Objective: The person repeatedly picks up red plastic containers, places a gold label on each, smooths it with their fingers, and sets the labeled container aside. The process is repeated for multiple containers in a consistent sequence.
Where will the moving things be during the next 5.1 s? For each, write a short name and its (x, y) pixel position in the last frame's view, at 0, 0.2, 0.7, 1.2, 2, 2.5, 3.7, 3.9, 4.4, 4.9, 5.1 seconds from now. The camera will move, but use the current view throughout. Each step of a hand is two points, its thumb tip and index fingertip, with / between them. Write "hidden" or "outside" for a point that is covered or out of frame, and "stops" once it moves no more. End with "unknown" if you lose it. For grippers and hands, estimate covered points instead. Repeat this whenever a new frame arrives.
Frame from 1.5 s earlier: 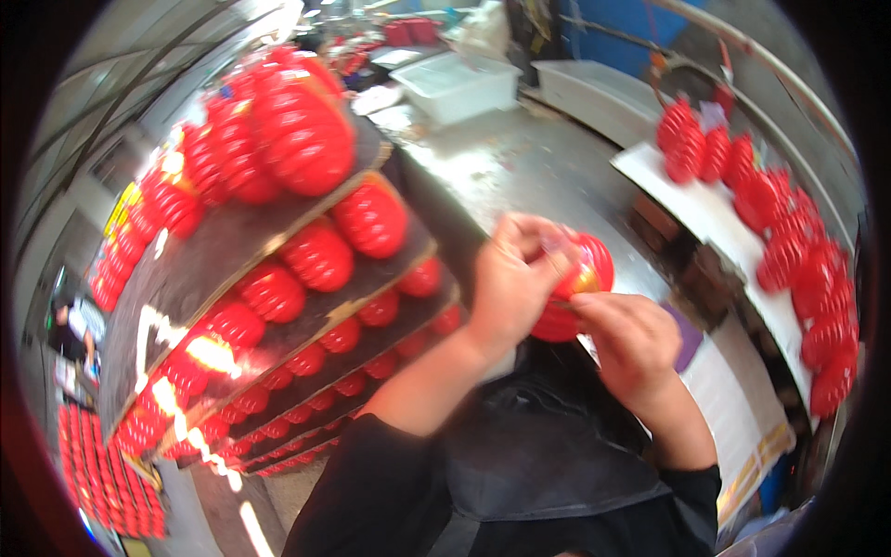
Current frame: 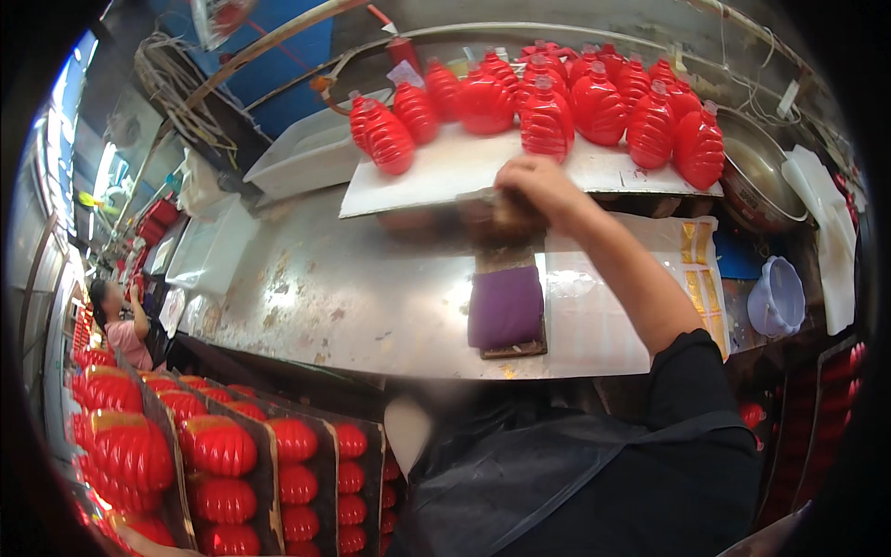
red ribbed bottle: (546, 123) (546, 123) (545, 132) (509, 282) (500, 263) (499, 265) (512, 260) (512, 261) (510, 261) (516, 267) (509, 264)
brown flat scraper: (515, 212) (577, 130) (581, 145) (517, 264) hidden hidden hidden hidden (544, 291) (563, 317) (567, 314)
gold label: (693, 290) (693, 290) (693, 290) (693, 290) (684, 290) (637, 334) (500, 241) (501, 248) stops
left hand: (106, 494)/(85, 494) (172, 415)/(137, 396) (458, 256)/(451, 220) (511, 273)/(483, 221) (500, 270)/(463, 230) (507, 310)/(459, 241) (504, 237)/(477, 207) (501, 240)/(478, 211) (515, 274)/(498, 221) (512, 323)/(468, 249) (505, 310)/(461, 244)
right hand: (501, 174)/(498, 183) (548, 87)/(561, 78) (537, 98)/(552, 87) (491, 216)/(505, 217) (680, 329)/(685, 318) (640, 382)/(647, 352) (529, 284)/(507, 265) (529, 310)/(505, 292) (519, 256)/(513, 228) (534, 269)/(540, 226) (528, 265)/(538, 226)

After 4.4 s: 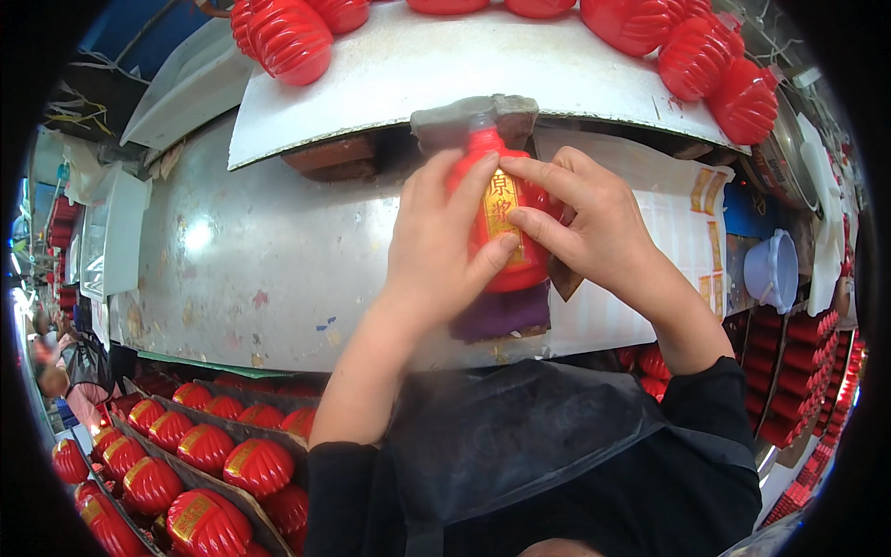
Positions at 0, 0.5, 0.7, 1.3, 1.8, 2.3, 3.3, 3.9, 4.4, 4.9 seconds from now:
brown flat scraper: (565, 276) (582, 302) (589, 299) (568, 304) (569, 309) (566, 309) (568, 308) (573, 279) (573, 280) (501, 140)
gold label: (503, 219) (503, 217) (504, 222) (516, 231) (510, 233) (506, 233) (511, 225) (510, 213) (507, 211) (501, 215)
left hand: (515, 240)/(486, 156) (502, 295)/(431, 191) (497, 286)/(422, 188) (474, 234)/(444, 178) (464, 224)/(444, 177) (495, 231)/(448, 180) (491, 240)/(443, 179) (500, 239)/(480, 155) (502, 241)/(481, 156) (498, 237)/(463, 145)
right hand: (524, 216)/(513, 169) (543, 232)/(543, 158) (538, 231)/(538, 157) (524, 233)/(529, 156) (523, 237)/(533, 156) (517, 240)/(533, 156) (519, 238)/(532, 157) (523, 223)/(506, 155) (527, 220)/(513, 156) (527, 156)/(506, 132)

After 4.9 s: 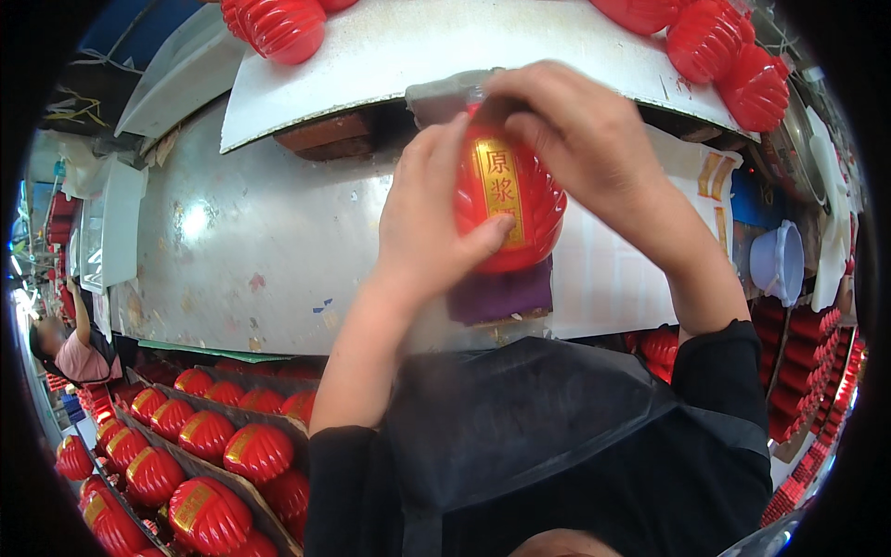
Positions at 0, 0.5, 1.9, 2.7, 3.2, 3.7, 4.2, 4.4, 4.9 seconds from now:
red ribbed bottle: (501, 195) (495, 192) (496, 191) (500, 211) (507, 224) (481, 205) (478, 208) (486, 219) (404, 311)
brown flat scraper: (501, 114) (529, 201) (469, 301) (496, 114) (490, 161) (511, 262) (531, 277) (535, 138) (460, 201)
gold label: (498, 192) (499, 188) (504, 190) (501, 213) (511, 242) (486, 204) (487, 203) (510, 224) (438, 297)
left hand: (499, 216)/(462, 120) (469, 207)/(433, 149) (426, 214)/(422, 153) (509, 210)/(445, 98) (523, 209)/(484, 112) (447, 136)/(428, 112) (413, 136)/(418, 119) (426, 168)/(420, 142) (331, 286)/(297, 254)
right hand: (528, 132)/(506, 106) (555, 233)/(540, 221) (507, 282)/(480, 276) (503, 107)/(492, 70) (512, 161)/(490, 120) (528, 286)/(520, 287) (518, 268)/(515, 250) (533, 141)/(529, 104) (458, 199)/(438, 151)

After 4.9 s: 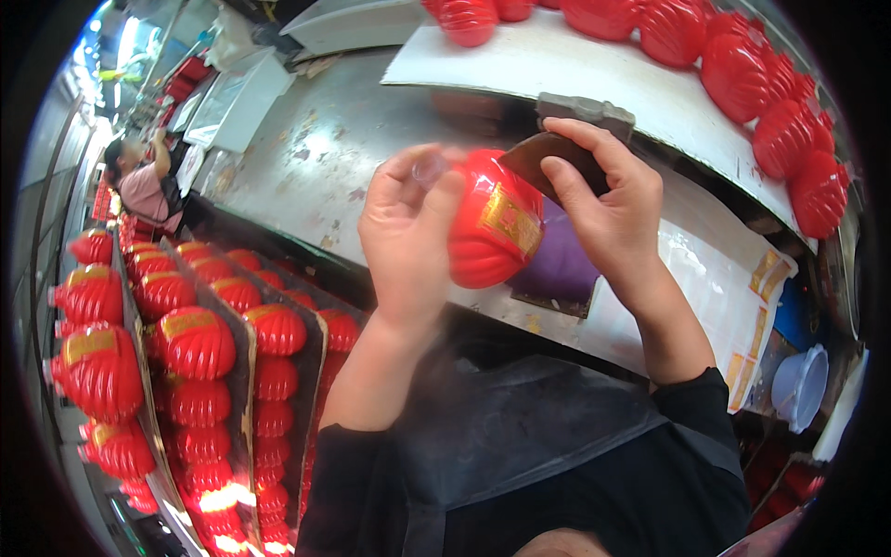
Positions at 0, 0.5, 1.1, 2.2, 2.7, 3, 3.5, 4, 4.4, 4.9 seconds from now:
red ribbed bottle: (483, 219) (371, 308) (155, 515) hidden hidden hidden hidden hidden hidden hidden
red ribbed bottle: (601, 14) (601, 14) (601, 14) outside (594, 3) (607, 25) (579, 185) (596, 190) (593, 196) (584, 187)
brown flat scraper: (551, 163) (390, 334) (418, 159) (631, 10) (621, 17) (673, 59) (625, 197) (664, 371) (671, 388) (678, 408)
gold label: (511, 220) (383, 295) (161, 518) hidden hidden hidden hidden hidden hidden hidden
gold label: (734, 373) (734, 373) (734, 373) (734, 373) (734, 373) (734, 373) (734, 373) (734, 373) (723, 376) (701, 334)
left hand: (444, 173)/(430, 146) (336, 269)/(315, 245) outside/(129, 554) unknown
right hand: (550, 162)/(548, 125) (412, 328)/(383, 330) (407, 135)/(387, 105) outside outside outside (599, 130)/(614, 124) (691, 329)/(692, 326) (699, 412)/(713, 395) (698, 359)/(692, 359)

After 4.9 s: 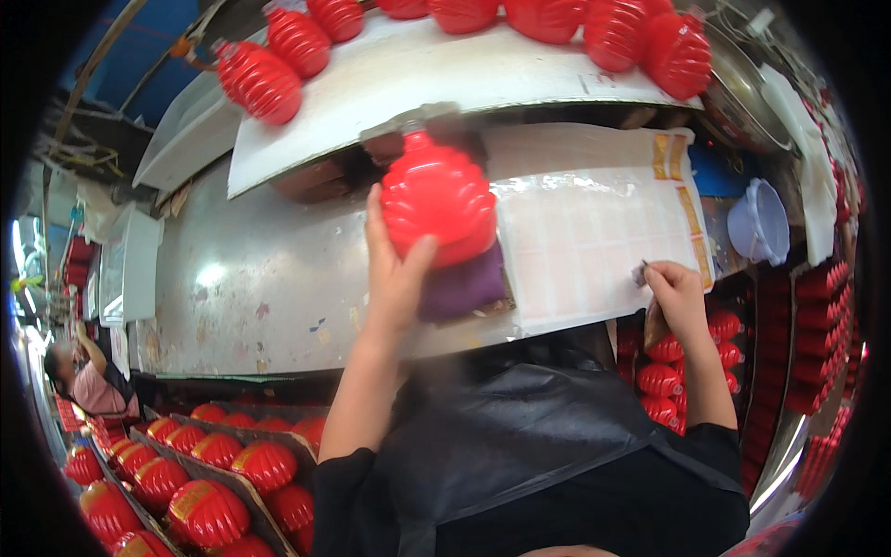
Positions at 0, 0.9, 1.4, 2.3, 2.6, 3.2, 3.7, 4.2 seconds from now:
red ribbed bottle: (437, 203) (415, 193) (423, 196) (422, 205) stops
brown flat scraper: (654, 323) (575, 282) (497, 246) (524, 267) (514, 277) (522, 264) (510, 277) (526, 259)
gold label: (635, 251) (425, 199) (428, 198) stops
left hand: (430, 236)/(376, 189) (420, 187)/(391, 150) (453, 221)/(422, 155) (431, 233)/(372, 178) (442, 226)/(385, 178) (418, 223)/(381, 178) (439, 224)/(392, 181) (425, 219)/(382, 179)
right hand: (646, 272)/(640, 274) (480, 264)/(456, 244) (454, 201)/(438, 156) (467, 226)/(468, 152) (456, 228)/(469, 151) (470, 207)/(466, 150) (454, 222)/(471, 149) (467, 205)/(469, 149)

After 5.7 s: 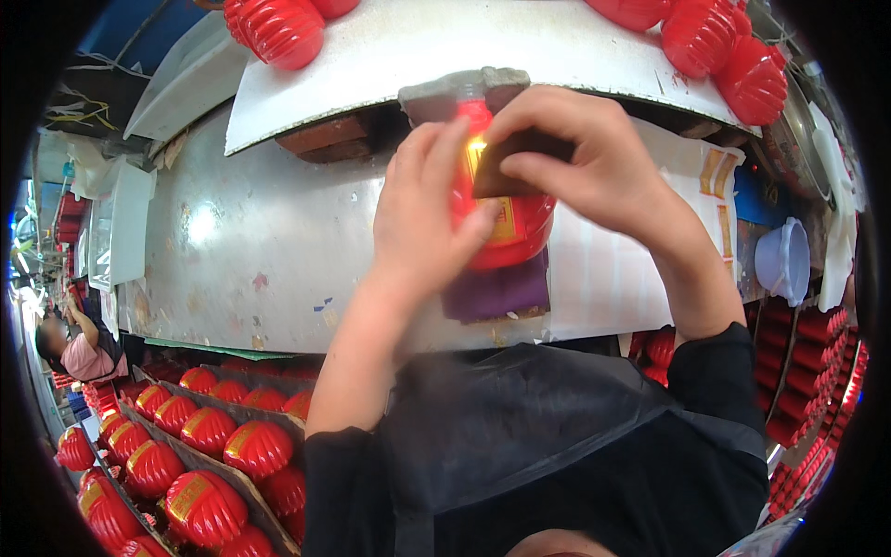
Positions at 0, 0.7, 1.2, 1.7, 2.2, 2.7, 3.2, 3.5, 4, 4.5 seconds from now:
red ribbed bottle: (491, 192) (485, 189) (484, 186) (484, 187) (487, 195) (489, 199) (499, 217) (498, 224) (472, 204) (456, 241)
brown flat scraper: (512, 164) (509, 227) (476, 307) (503, 147) (464, 99) (481, 109) (485, 167) (471, 166) (490, 284) (497, 184)
gold label: (490, 191) (488, 185) (487, 185) (493, 192) (495, 189) (490, 192) (500, 235) (504, 242) (486, 204) (481, 245)
left hand: (488, 204)/(459, 122) (428, 203)/(419, 144) (433, 202)/(406, 149) (478, 223)/(414, 152) (483, 217)/(413, 134) (497, 181)/(435, 90) (511, 217)/(442, 95) (505, 185)/(479, 118) (416, 126)/(423, 120) (380, 189)/(379, 160)
right hand: (516, 144)/(500, 122) (539, 247)/(532, 247) (498, 291)/(484, 280) (502, 129)/(488, 99) (463, 97)/(446, 73) (489, 106)/(478, 75) (504, 165)/(476, 129) (503, 166)/(474, 133) (524, 284)/(518, 284) (499, 185)/(485, 150)

